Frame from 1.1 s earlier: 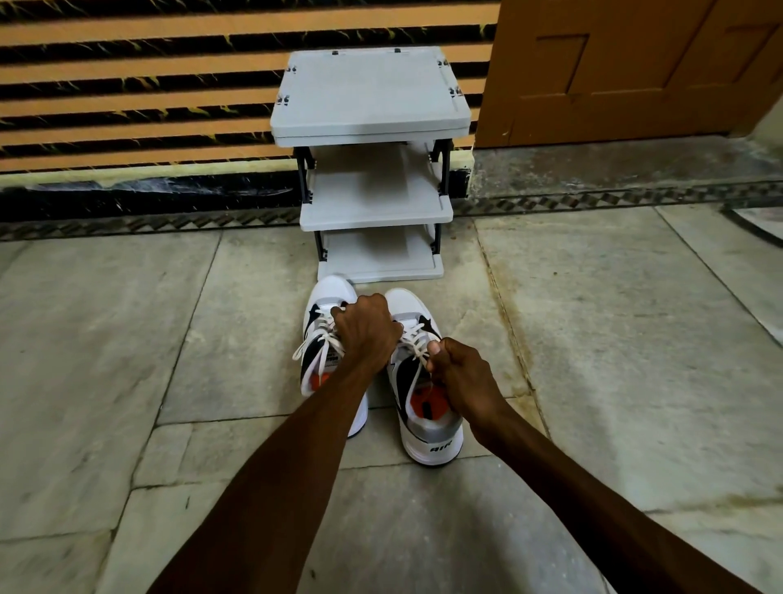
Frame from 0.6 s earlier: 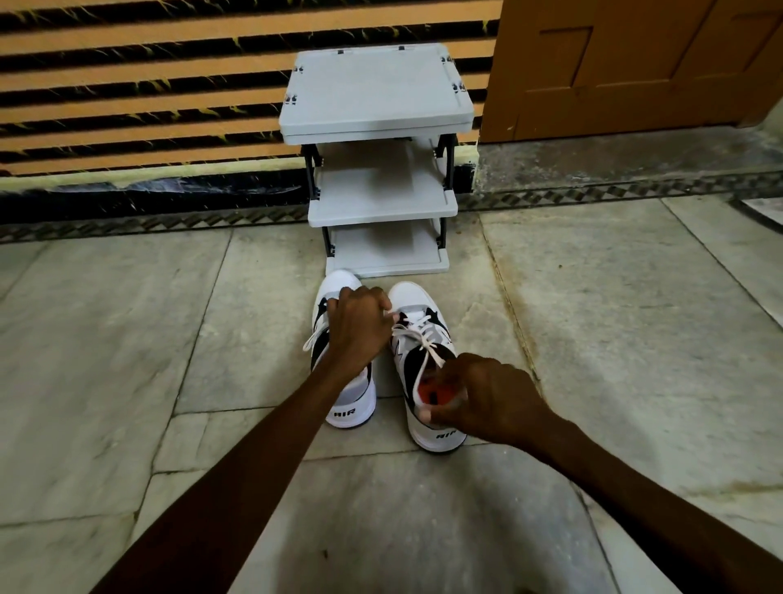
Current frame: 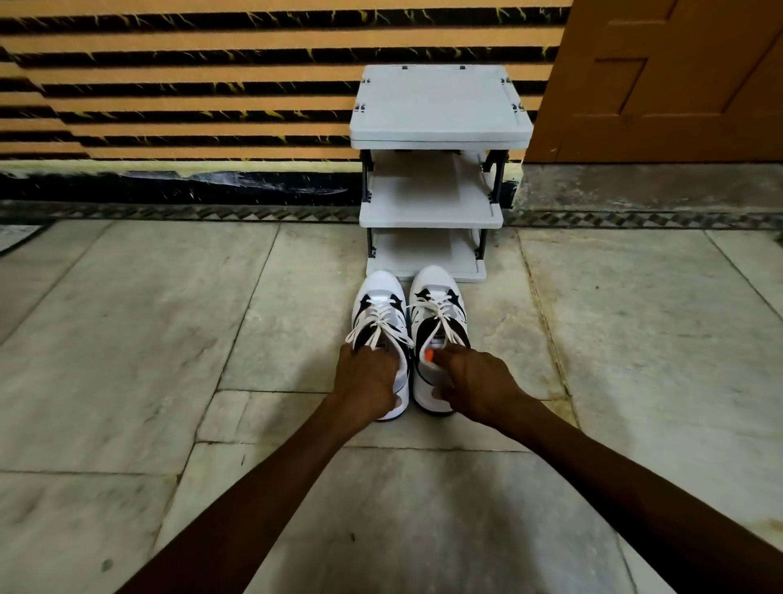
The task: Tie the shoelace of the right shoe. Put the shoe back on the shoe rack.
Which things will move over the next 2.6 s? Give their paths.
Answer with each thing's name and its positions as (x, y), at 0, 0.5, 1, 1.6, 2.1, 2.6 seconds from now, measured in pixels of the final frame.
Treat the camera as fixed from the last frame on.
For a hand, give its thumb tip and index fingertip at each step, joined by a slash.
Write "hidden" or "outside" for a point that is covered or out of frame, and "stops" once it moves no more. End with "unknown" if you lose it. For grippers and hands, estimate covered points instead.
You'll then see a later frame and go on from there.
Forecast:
white and black sneaker: (380, 343) (389, 319) (396, 133) (415, 51) (412, 48) (412, 45)
white and black sneaker: (438, 338) (446, 313) (511, 111) (483, 39) (468, 46) (474, 24)
left hand: (402, 394)/(393, 362) (406, 314)/(398, 282) (425, 111)/(420, 51) (425, 50)/(418, 19) (426, 51)/(420, 30) outside
right hand: (437, 391)/(430, 352) (435, 338)/(439, 282) (470, 149)/(508, 79) (463, 72)/(493, 4) (460, 79)/(470, 33) outside

